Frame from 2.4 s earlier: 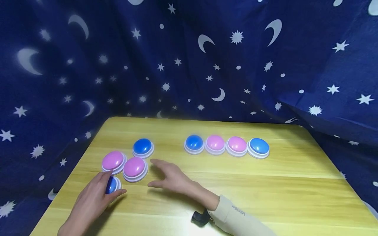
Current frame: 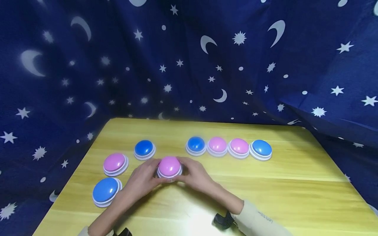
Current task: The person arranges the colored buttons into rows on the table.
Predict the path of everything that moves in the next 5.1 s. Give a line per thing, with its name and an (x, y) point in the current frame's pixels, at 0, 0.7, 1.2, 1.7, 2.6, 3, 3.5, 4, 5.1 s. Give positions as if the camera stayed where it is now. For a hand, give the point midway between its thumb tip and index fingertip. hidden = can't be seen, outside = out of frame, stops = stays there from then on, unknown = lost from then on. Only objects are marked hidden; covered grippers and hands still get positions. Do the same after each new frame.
pink button with white base: (169, 168) (192, 166) (195, 165) (195, 165) (193, 168) stops
light blue button with white base: (107, 191) (107, 191) (107, 191) (107, 191) (107, 191) (107, 191) (107, 191) (107, 192) (188, 164)
left hand: (170, 173) (194, 171) (197, 170) (195, 169) (121, 173) (97, 191) (103, 194) (105, 197) (188, 167)
right hand: (175, 171) (199, 169) (203, 168) (202, 167) (159, 163) (129, 178) (121, 187) (112, 193) (197, 166)

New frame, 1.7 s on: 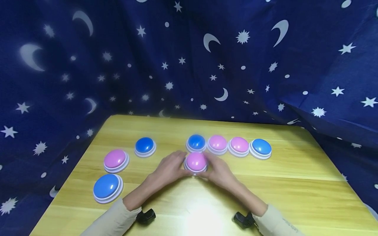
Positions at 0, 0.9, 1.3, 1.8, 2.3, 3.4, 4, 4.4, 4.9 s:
light blue button with white base: (108, 187) (108, 187) (108, 187) (108, 187) (108, 188) (190, 161) (217, 158) (219, 160) (221, 163)
left hand: (196, 167) (122, 169) (98, 187) (103, 191) (106, 193) (189, 164) (217, 162) (220, 163) (223, 165)
right hand: (202, 165) (160, 161) (130, 174) (121, 184) (113, 189) (198, 163) (227, 159) (228, 161) (228, 164)

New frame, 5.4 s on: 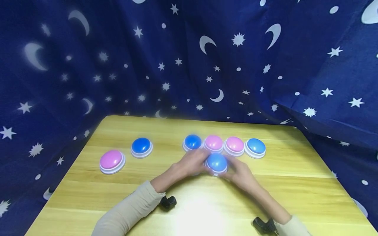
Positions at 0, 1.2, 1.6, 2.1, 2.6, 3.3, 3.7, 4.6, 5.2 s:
dark blue button with white base: (141, 147) (141, 147) (141, 147) (141, 147) (142, 146) (172, 141) (200, 146) (242, 166) (242, 167)
left hand: (217, 169) (159, 138) (137, 144) (140, 150) (141, 149) (171, 143) (201, 149) (243, 172) (240, 172)
right hand: (225, 166) (181, 142) (156, 146) (145, 150) (149, 146) (180, 140) (209, 146) (253, 168) (253, 168)

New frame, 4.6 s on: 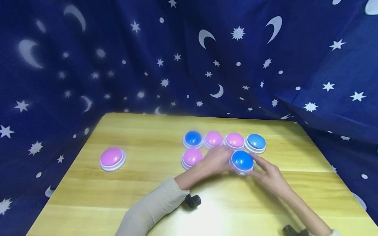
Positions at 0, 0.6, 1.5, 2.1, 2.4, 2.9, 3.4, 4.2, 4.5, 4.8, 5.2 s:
pink button with white base: (112, 159) (112, 159) (112, 159) (112, 159) (112, 159) (112, 159) (114, 160) (152, 152) (172, 150) (194, 148) (222, 150)
left hand: (243, 168) (240, 168) (232, 157) (153, 138) (106, 154) (104, 164) (109, 163) (147, 155) (169, 152) (191, 151) (221, 155)
right hand: (254, 164) (253, 163) (249, 156) (175, 150) (140, 159) (125, 160) (120, 161) (158, 152) (180, 151) (203, 150) (234, 153)

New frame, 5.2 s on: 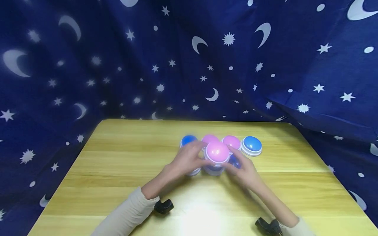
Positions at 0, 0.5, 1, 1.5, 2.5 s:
pink button with white base: (217, 153) (251, 160) (266, 166) (263, 167) (262, 164)
left hand: (218, 158) (251, 165) (264, 173) (261, 173) (261, 171)
right hand: (230, 156) (265, 163) (280, 170) (275, 171) (275, 168)

